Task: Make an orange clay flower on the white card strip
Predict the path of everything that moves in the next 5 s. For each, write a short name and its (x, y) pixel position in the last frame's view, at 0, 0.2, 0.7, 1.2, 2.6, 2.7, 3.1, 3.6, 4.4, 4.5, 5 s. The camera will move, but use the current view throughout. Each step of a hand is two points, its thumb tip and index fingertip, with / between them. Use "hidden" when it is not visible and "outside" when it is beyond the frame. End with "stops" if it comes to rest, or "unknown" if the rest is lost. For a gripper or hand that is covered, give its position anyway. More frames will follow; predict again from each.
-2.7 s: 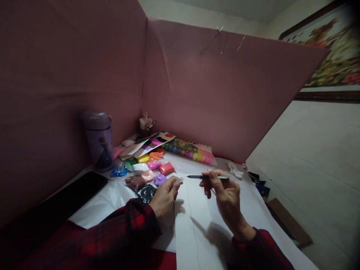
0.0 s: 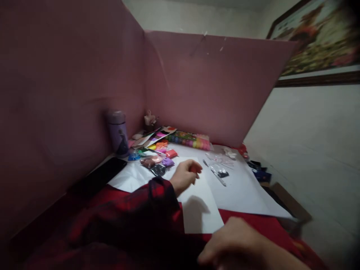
left hand: (201, 175)/(200, 169) (204, 171)/(203, 174) (197, 165)/(195, 170) (199, 168)/(196, 171) (198, 166)/(195, 168) (200, 167)/(197, 169) (199, 167)/(196, 173) (197, 165)/(195, 166) (195, 164)/(191, 165) (195, 164)/(192, 165) (199, 167)/(197, 170)
right hand: (226, 268)/(213, 257) (215, 171)/(212, 177) (196, 172)/(193, 169) (200, 173)/(196, 172) (199, 167)/(199, 170) (199, 167)/(197, 168) (197, 171)/(195, 173) (198, 169)/(196, 168) (199, 167)/(199, 170) (200, 166)/(200, 169) (198, 171)/(195, 170)

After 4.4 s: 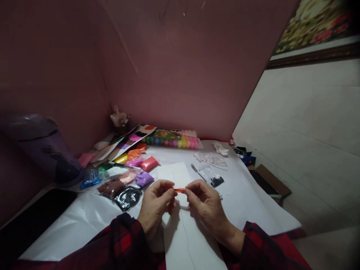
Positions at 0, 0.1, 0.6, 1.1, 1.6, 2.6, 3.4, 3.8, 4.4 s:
small piece of orange clay: (180, 191) (181, 188) (176, 193) (181, 196) (178, 198) (169, 188) (177, 193) (175, 187) (176, 193)
left hand: (179, 188)/(175, 187) (178, 188)/(175, 186) (185, 194)/(183, 193) (184, 194)/(181, 196) (184, 197)/(184, 200) (176, 192)/(171, 189) (181, 193)/(176, 194) (176, 188)/(171, 186) (181, 192)/(176, 194)
right hand: (186, 190)/(186, 193) (186, 188)/(187, 190) (184, 199)/(180, 196) (184, 199)/(181, 199) (186, 207)/(180, 204) (172, 187)/(174, 191) (179, 194)/(178, 195) (181, 187)/(181, 189) (177, 196)/(175, 195)

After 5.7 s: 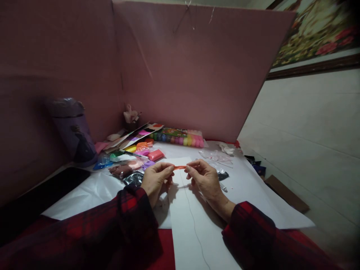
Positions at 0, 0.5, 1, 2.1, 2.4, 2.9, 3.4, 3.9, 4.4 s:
small piece of orange clay: (180, 168) (180, 170) (177, 169) (180, 175) (181, 178) (182, 175) (184, 187) (185, 181) (181, 173)
left hand: (177, 166)/(174, 168) (182, 169)/(178, 173) (183, 169)/(178, 172) (172, 162)/(169, 166) (170, 164)/(168, 167) (170, 166)/(169, 167) (170, 167)/(168, 167) (168, 168)/(169, 166) (186, 175)/(179, 176)
right hand: (187, 167)/(187, 168) (186, 169)/(183, 166) (187, 171)/(185, 168) (183, 173)/(181, 174) (183, 175)/(180, 178) (185, 172)/(184, 175) (188, 181)/(185, 186) (187, 175)/(187, 179) (183, 174)/(179, 173)

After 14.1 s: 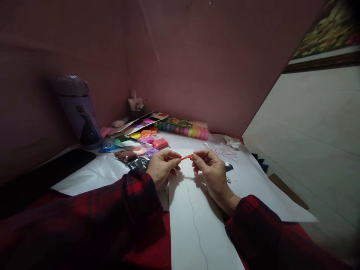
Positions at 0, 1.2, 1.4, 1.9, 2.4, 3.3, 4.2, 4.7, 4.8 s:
small piece of orange clay: (187, 157) (186, 160) (187, 159) (187, 160) (187, 162) (188, 161) (187, 162) stops
left hand: (186, 160)/(182, 159) (189, 155)/(184, 163) (190, 158)/(184, 163) (191, 158)/(184, 165) (192, 156)/(189, 162) (192, 159)/(186, 163) (193, 160)/(186, 162) (194, 164)/(184, 165) (194, 163)/(183, 165)
right hand: (194, 154)/(195, 156) (188, 161)/(189, 160) (190, 160)/(190, 159) (189, 161)/(189, 160) (188, 163)/(185, 162) (188, 162)/(189, 163) (187, 161)/(189, 165) (185, 165)/(190, 169) (187, 163)/(191, 169)

